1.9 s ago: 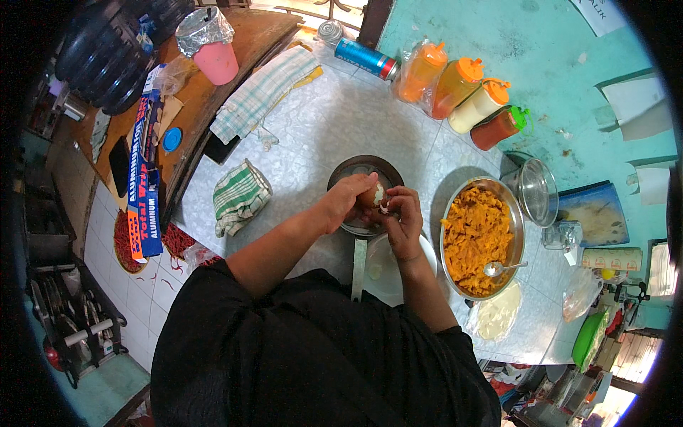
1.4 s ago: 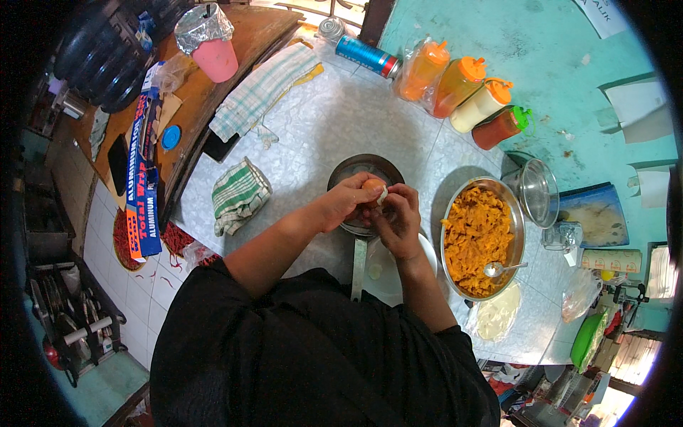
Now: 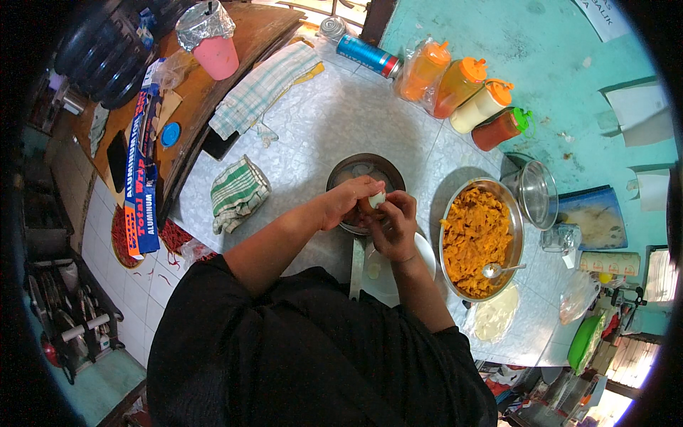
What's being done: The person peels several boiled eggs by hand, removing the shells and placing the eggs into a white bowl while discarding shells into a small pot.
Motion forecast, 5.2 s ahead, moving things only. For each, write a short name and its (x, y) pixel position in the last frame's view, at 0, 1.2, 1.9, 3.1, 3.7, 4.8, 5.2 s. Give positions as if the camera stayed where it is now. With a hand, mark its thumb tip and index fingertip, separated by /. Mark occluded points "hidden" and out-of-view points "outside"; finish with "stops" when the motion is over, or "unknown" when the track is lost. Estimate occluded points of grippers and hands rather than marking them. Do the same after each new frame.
boiled egg: (372, 201) (372, 203) (377, 193) (372, 195) (386, 188) (380, 195) (379, 192)
left hand: (377, 182)/(382, 199) (377, 181)/(380, 196) (372, 173)/(386, 191) (373, 176)/(381, 188) (380, 187)/(389, 188) (377, 178)/(389, 188) (373, 177)/(384, 183)
right hand: (367, 219)/(379, 203) (368, 219)/(379, 205) (376, 210)/(388, 205) (377, 210)/(377, 204) (383, 208)/(395, 189) (381, 210)/(389, 196) (379, 212)/(383, 209)

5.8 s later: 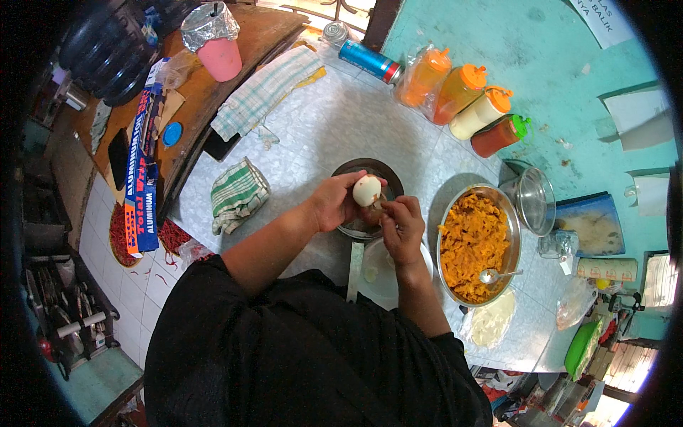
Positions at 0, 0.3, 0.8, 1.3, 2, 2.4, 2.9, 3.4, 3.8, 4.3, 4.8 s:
boiled egg: (367, 191) (372, 199) (371, 199) (370, 200) (370, 200) (370, 200) (371, 211) (372, 214) (374, 212) (372, 198) (375, 197)
left hand: (360, 168)/(381, 184) (371, 175)/(384, 195) (370, 179)/(379, 193) (370, 180)/(379, 192) (374, 182)/(381, 192) (373, 177)/(382, 199) (385, 191)/(382, 204) (384, 195)/(382, 203) (387, 195)/(384, 204) (373, 177)/(384, 188) (380, 190)/(385, 193)
right hand: (386, 217)/(388, 214) (376, 218)/(381, 203) (374, 218)/(379, 209) (373, 220)/(378, 210) (371, 218)/(372, 213) (386, 223)/(389, 209) (379, 219)/(381, 209) (376, 222)/(380, 217) (374, 225)/(379, 221) (388, 214)/(390, 205) (378, 213)/(379, 206)

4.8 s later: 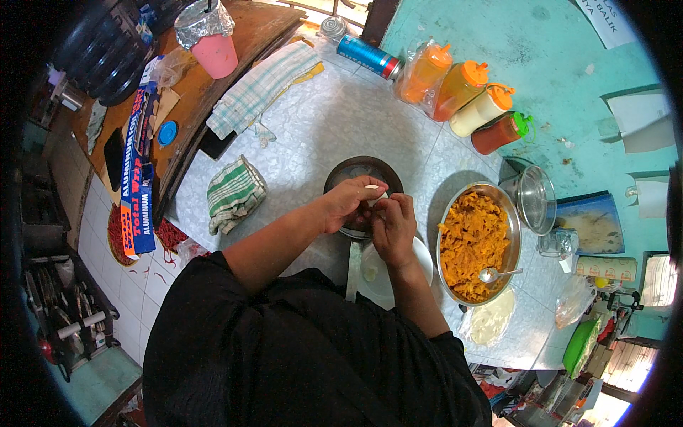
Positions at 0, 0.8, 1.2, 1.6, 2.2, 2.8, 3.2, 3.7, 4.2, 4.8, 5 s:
right hand: (377, 212)/(379, 204) (378, 212)/(381, 206) (383, 218)/(387, 214) (373, 214)/(380, 198) (382, 215)/(390, 212) (376, 216)/(382, 208) (378, 215)/(381, 206) (379, 221)/(381, 215) (375, 219)/(378, 210) (393, 218)/(395, 209) (384, 223)/(385, 200)

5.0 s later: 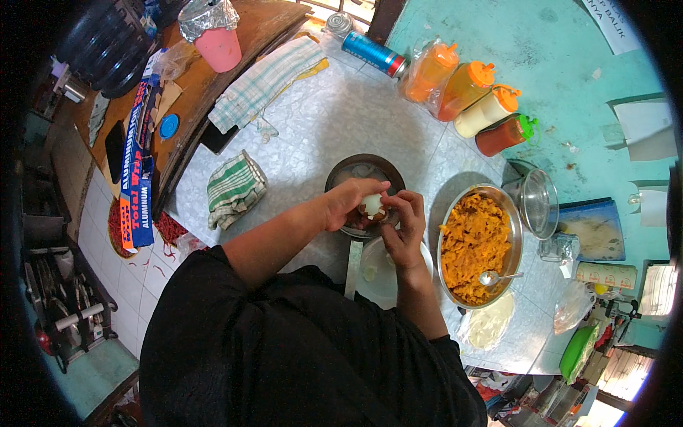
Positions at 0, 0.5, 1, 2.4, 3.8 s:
boiled egg: (372, 205) (374, 213) (368, 185) (376, 203) (376, 199)
left hand: (386, 182)/(385, 200) (390, 191)/(384, 206) (368, 164)/(381, 171) (386, 186)/(389, 197) (380, 176)/(387, 197)

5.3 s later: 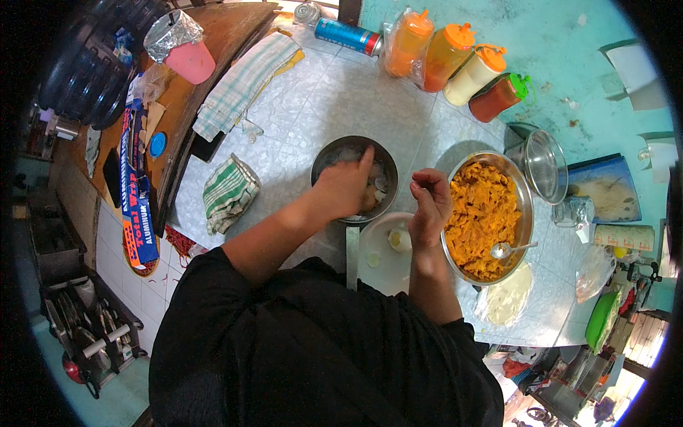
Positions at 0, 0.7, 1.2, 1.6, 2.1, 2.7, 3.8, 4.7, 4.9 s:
boiled egg: hidden (360, 178) (357, 173) (356, 175) (355, 174) (358, 173) (344, 186) (381, 202) hidden
left hand: (367, 198)/(365, 149) (374, 183)/(366, 150) (372, 176)/(365, 145) (371, 176)/(365, 145) (370, 176)/(362, 144) (365, 173)/(365, 156) (360, 177)/(353, 158) (385, 218)/(395, 191) (382, 245)/(394, 220)
right hand: (415, 185)/(418, 177) (404, 244)/(389, 230) (406, 242)/(403, 227) (403, 250)/(403, 233) (396, 237)/(403, 232) (386, 198)/(385, 189) (414, 284)/(412, 275) (423, 286)/(420, 277) (420, 287)/(417, 279)

